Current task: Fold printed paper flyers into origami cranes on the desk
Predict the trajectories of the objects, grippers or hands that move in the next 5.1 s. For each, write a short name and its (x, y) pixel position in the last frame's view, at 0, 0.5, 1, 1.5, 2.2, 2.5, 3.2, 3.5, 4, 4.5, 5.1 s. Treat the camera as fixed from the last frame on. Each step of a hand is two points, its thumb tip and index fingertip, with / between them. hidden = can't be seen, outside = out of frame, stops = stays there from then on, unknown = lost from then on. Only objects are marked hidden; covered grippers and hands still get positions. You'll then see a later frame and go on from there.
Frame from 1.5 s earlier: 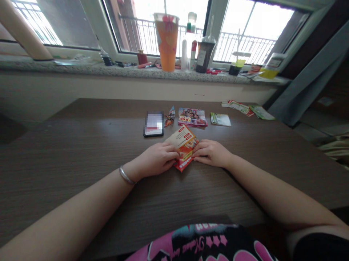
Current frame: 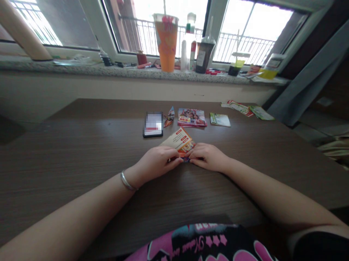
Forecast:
left hand: (182, 162)/(177, 163) (179, 158)/(176, 160) (176, 155)/(171, 158) (175, 154)/(170, 158) (173, 153)/(168, 156) (172, 152)/(168, 155) (175, 158)/(176, 155) (176, 157)/(178, 153) stops
right hand: (190, 162)/(186, 161) (190, 159)/(188, 159) (192, 157)/(189, 156) (192, 158)/(188, 157) (192, 159)/(187, 157) (191, 159)/(186, 157) (192, 155)/(187, 153) (192, 153)/(190, 151) (192, 153)/(191, 152) (193, 152)/(192, 151) (195, 152)/(194, 154)

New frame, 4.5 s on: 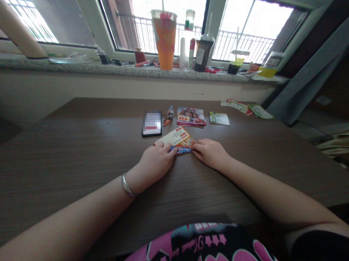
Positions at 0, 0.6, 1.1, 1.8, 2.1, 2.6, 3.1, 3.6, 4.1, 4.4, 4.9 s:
left hand: (173, 156)/(178, 150) (173, 157)/(178, 150) (177, 159)/(180, 150) (180, 163)/(183, 152) (181, 163)/(184, 153) (181, 162)/(187, 153) (178, 164)/(186, 152) (178, 164)/(184, 155) stops
right hand: (193, 151)/(191, 150) (194, 151)/(194, 152) (193, 152)/(192, 153) (194, 153)/(190, 152) (193, 153)/(190, 153) (192, 154)/(188, 152) (192, 155)/(187, 155) (196, 153)/(194, 154) (202, 152)/(199, 154) (204, 152)/(201, 154) (205, 147)/(203, 148)

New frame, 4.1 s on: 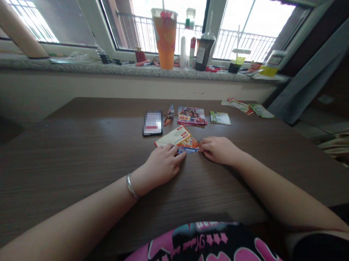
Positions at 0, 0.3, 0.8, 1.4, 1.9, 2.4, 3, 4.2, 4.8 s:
right hand: (204, 151)/(201, 153) (206, 151)/(203, 153) (207, 146)/(205, 147) (197, 155)/(191, 154) (196, 150)/(193, 151) (196, 150)/(192, 151) (196, 150)/(192, 153) (208, 148)/(204, 152) (198, 153)/(192, 153)

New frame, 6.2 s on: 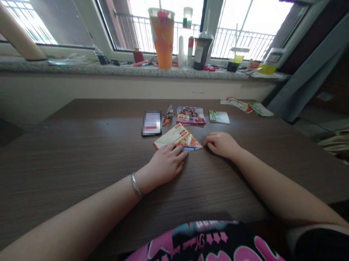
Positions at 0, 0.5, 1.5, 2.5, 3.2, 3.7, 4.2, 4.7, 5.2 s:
colorful printed paper flyer: (178, 138) (179, 138) (179, 139) (183, 139) stops
left hand: (184, 162)/(188, 153) (186, 161)/(190, 152) (171, 161)/(177, 158) (181, 168)/(185, 162) (187, 171)/(191, 157) (185, 172)/(193, 157) (186, 171)/(193, 158) (186, 172)/(193, 159) (184, 166)/(188, 156)
right hand: (208, 143)/(205, 146) (197, 151)/(192, 153) (198, 151)/(192, 153) (203, 144)/(200, 143) (190, 151)/(197, 128) (197, 142)/(205, 123) (202, 136)/(212, 120) (207, 131)/(215, 123) (208, 132)/(209, 123)

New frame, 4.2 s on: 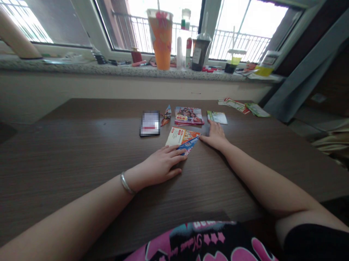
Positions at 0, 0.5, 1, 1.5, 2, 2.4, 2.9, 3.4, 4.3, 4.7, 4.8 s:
colorful printed paper flyer: (181, 140) (182, 140) (180, 141) (178, 148) (180, 153) (180, 149) (180, 148) (183, 145) (191, 142) stops
left hand: (181, 171)/(189, 158) (181, 171)/(189, 159) (179, 166)/(184, 156) (176, 162)/(179, 160) (176, 165)/(176, 162) (174, 161)/(177, 150) (173, 162)/(176, 146) (173, 157)/(173, 153) (178, 171)/(184, 152) stops
right hand: (198, 136)/(209, 121) (204, 132)/(211, 124) (204, 132)/(205, 124) (193, 146)/(185, 137) (191, 156)/(183, 149) (191, 165)/(181, 148) (191, 163)/(181, 158) (192, 152)/(191, 156) (197, 140)/(200, 143) (198, 140)/(201, 143) (200, 141)/(202, 143)

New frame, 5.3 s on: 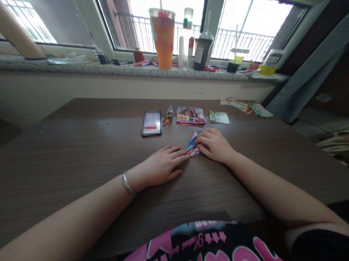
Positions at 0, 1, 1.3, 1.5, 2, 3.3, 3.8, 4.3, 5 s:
left hand: (181, 172)/(192, 156) (184, 168)/(191, 156) (184, 165)/(189, 158) (184, 165)/(189, 158) (183, 165)/(189, 159) (177, 161)/(185, 159) (186, 168)/(192, 157) (185, 167)/(191, 158) (180, 164)/(183, 162)
right hand: (198, 146)/(196, 145) (194, 148)/(195, 149) (194, 148)/(195, 148) (194, 148)/(195, 148) (193, 148)/(195, 148) (193, 148)/(195, 149) stops

